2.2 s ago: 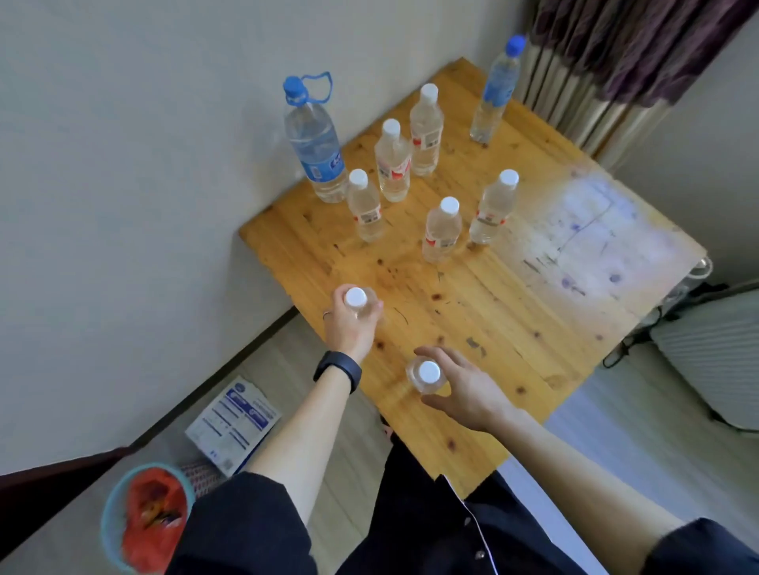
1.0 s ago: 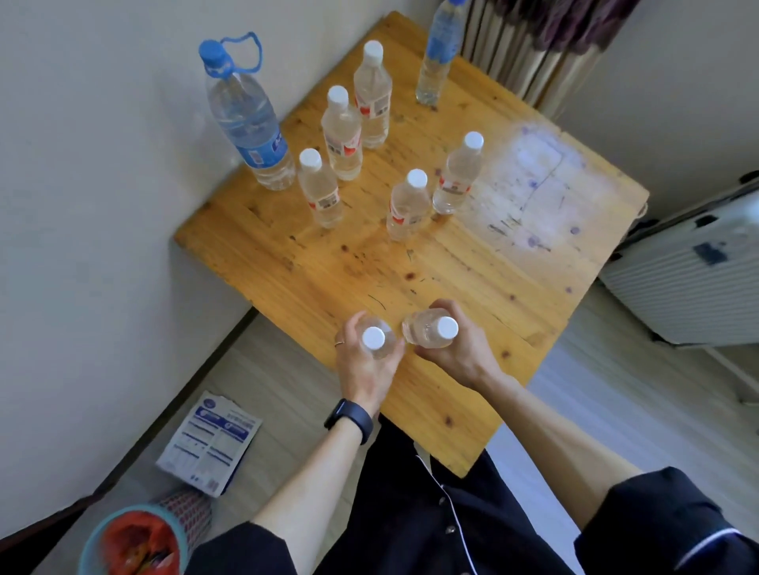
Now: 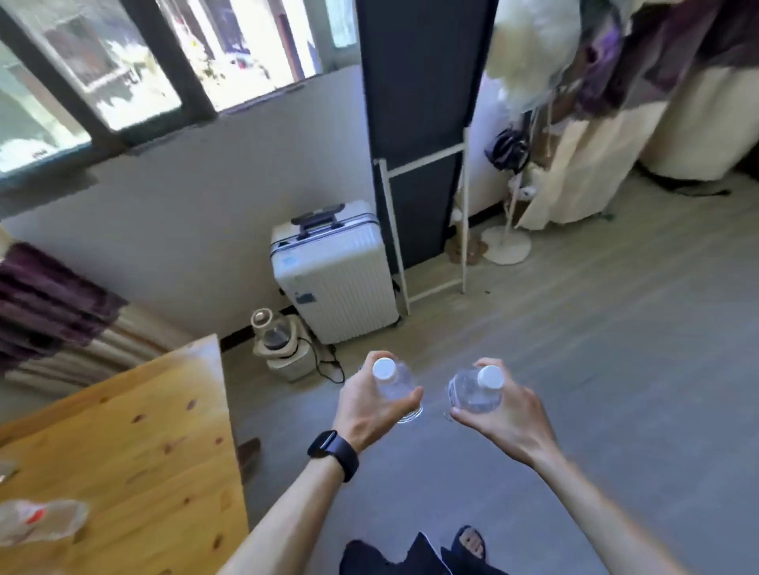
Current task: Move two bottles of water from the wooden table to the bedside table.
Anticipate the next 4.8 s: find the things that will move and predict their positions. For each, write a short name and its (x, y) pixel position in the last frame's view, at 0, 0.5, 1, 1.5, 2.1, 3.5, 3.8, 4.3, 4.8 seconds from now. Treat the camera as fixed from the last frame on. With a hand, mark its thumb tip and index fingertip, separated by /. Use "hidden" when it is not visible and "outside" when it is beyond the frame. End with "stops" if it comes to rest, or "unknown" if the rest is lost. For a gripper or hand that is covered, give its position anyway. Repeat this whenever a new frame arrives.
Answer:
clear water bottle with white cap: (397, 387) (635, 238) outside outside outside outside outside outside outside
clear water bottle with white cap: (474, 390) (749, 271) outside outside outside outside outside outside outside
left hand: (421, 393)/(397, 370) (657, 249)/(630, 232) outside outside outside outside outside outside outside
right hand: (451, 413)/(474, 374) (705, 279)/(753, 265) outside outside outside outside outside outside outside

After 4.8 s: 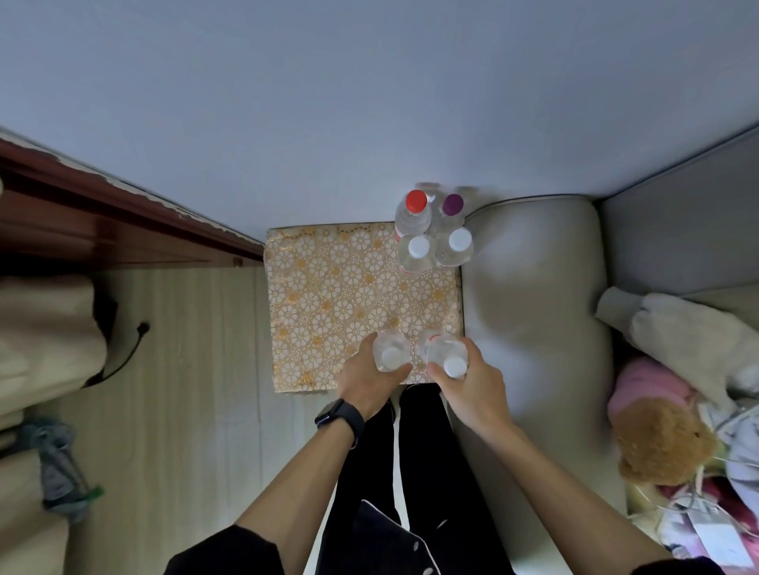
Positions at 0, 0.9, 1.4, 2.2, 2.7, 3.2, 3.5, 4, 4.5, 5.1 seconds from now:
clear water bottle with white cap: (391, 351) (419, 287) (420, 285) (417, 286) (418, 286) (418, 290) (418, 290) hidden hidden hidden
clear water bottle with white cap: (446, 354) (456, 285) (458, 284) (458, 286) (457, 287) (449, 288) (449, 288) (449, 288) hidden hidden
left hand: (412, 363)/(382, 336) (437, 307)/(407, 278) (435, 303)/(410, 279) (430, 302)/(408, 279) (431, 304)/(406, 277) (428, 314)/(400, 272) (406, 314)/(380, 268) (80, 276)/(64, 208) outside unknown
right hand: (430, 363)/(450, 340) (444, 287)/(464, 263) (446, 288)/(461, 265) (442, 286)/(466, 265) (441, 292)/(465, 266) (444, 309)/(478, 270) (454, 325)/(480, 282) (193, 280)/(171, 203) unknown

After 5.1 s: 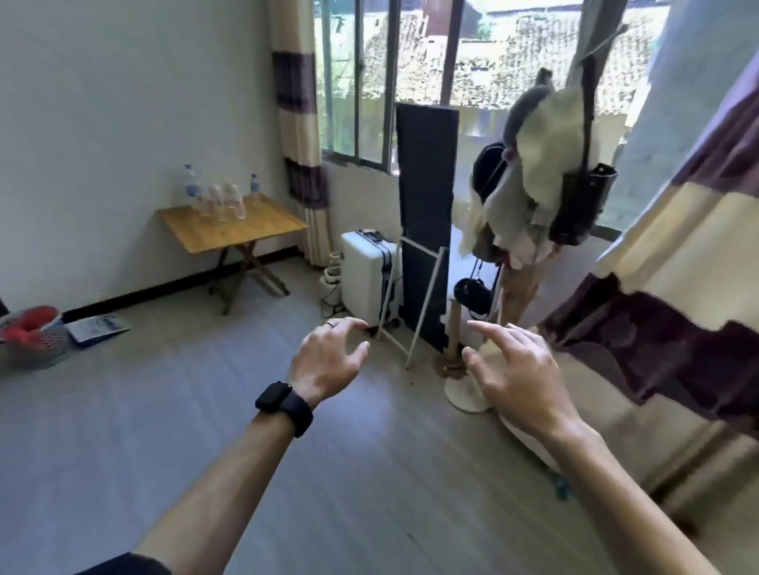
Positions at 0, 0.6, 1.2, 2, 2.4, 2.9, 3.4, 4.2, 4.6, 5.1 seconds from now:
left hand: (367, 343)/(366, 325) (221, 220)/(219, 209) (210, 165)/(205, 158) (218, 158)/(217, 155) (222, 190)/(221, 188) (217, 181)/(217, 182) (220, 178)/(216, 177) (218, 186)/(219, 186) (220, 190)/(220, 189) (226, 194)/(220, 192)
right hand: (466, 353)/(469, 323) (290, 215)/(291, 199) (267, 150)/(264, 140) (257, 153)/(257, 148) (254, 175)/(253, 174) (243, 176)/(243, 176) (240, 176)/(241, 176) (234, 186)/(236, 187) (234, 191)/(236, 191) (233, 193)/(237, 194)

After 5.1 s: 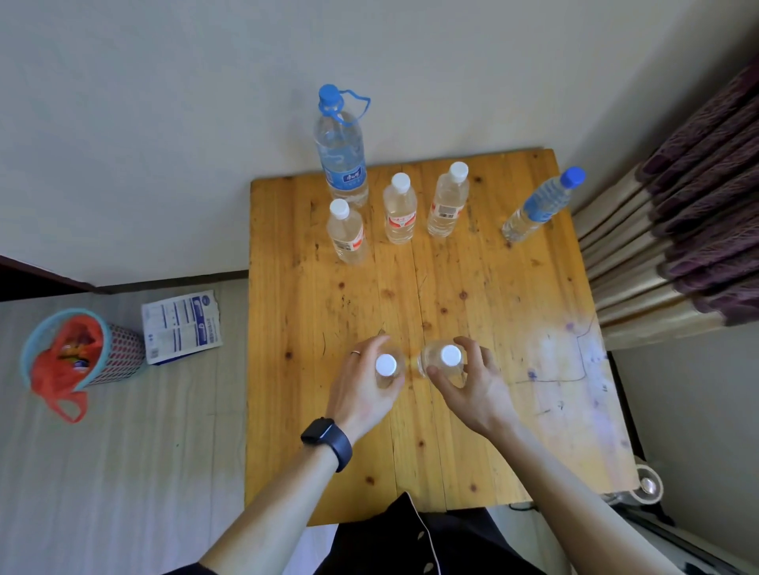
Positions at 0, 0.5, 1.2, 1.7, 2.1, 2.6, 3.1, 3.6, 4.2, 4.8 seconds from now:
clear water bottle with white cap and red label: (388, 365) (387, 366) (403, 361) outside outside hidden hidden hidden hidden hidden
clear water bottle with white cap and red label: (440, 360) (435, 361) (494, 409) outside outside hidden hidden hidden hidden hidden
left hand: (404, 372)/(389, 335) (417, 359)/(398, 344) (428, 368)/(418, 360) outside unknown
right hand: (433, 368)/(453, 341) (419, 376)/(437, 340) (475, 429)/(511, 400) outside unknown

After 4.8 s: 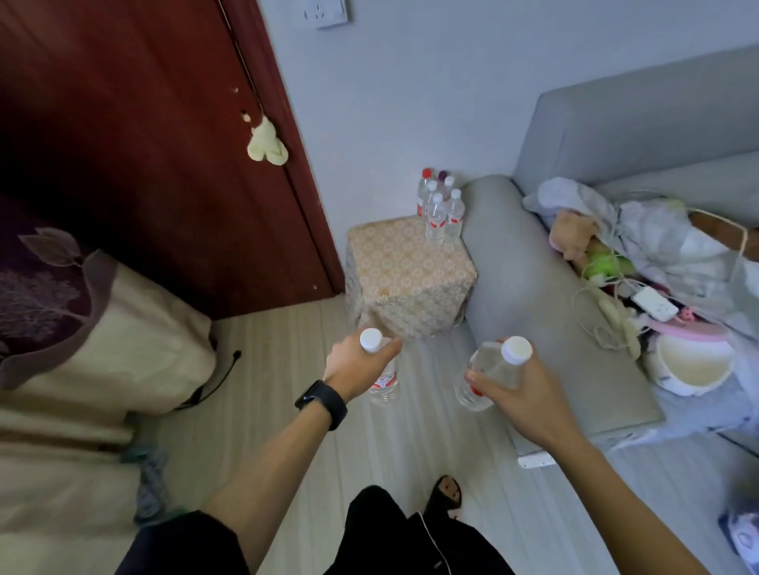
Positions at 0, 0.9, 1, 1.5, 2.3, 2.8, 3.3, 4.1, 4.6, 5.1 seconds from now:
clear water bottle with white cap and red label: (379, 366) (385, 227) (386, 227) (398, 227) (396, 240) (390, 217) (389, 191) (392, 191) (391, 193) (391, 185)
clear water bottle with white cap and red label: (490, 372) (436, 211) (432, 213) (427, 226) (420, 220) (414, 199) (405, 181) (405, 179) (406, 171) (406, 179)
left hand: (397, 338)/(384, 350) (400, 218)/(389, 224) (399, 220)/(389, 226) (409, 224)/(398, 225) (405, 237)/(386, 243) (399, 215)/(382, 220) (398, 192)/(386, 194) (398, 195)/(384, 195) (395, 203)/(383, 199) (398, 180)/(392, 179)
right hand: (468, 376)/(489, 351) (424, 222)/(431, 208) (421, 223)/(428, 211) (419, 235)/(423, 224) (416, 221)/(428, 219) (413, 201)/(420, 197) (403, 179)/(412, 171) (405, 178)/(413, 175) (416, 173)/(415, 169) (410, 176)/(406, 169)

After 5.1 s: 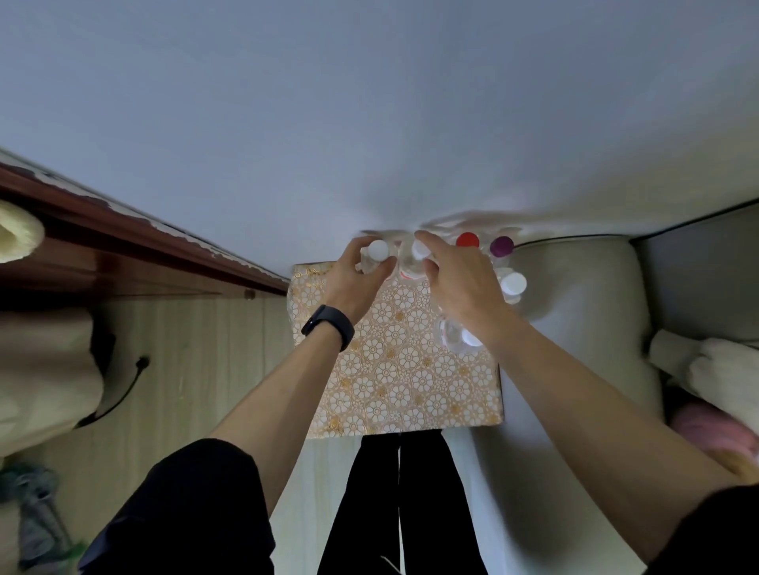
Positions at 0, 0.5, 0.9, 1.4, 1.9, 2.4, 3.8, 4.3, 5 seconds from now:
left hand: (396, 256)/(383, 245) (375, 315)/(352, 280) (292, 382)/(262, 322) outside unknown
right hand: (427, 256)/(421, 225) (447, 321)/(437, 298) (461, 380)/(441, 333) outside unknown

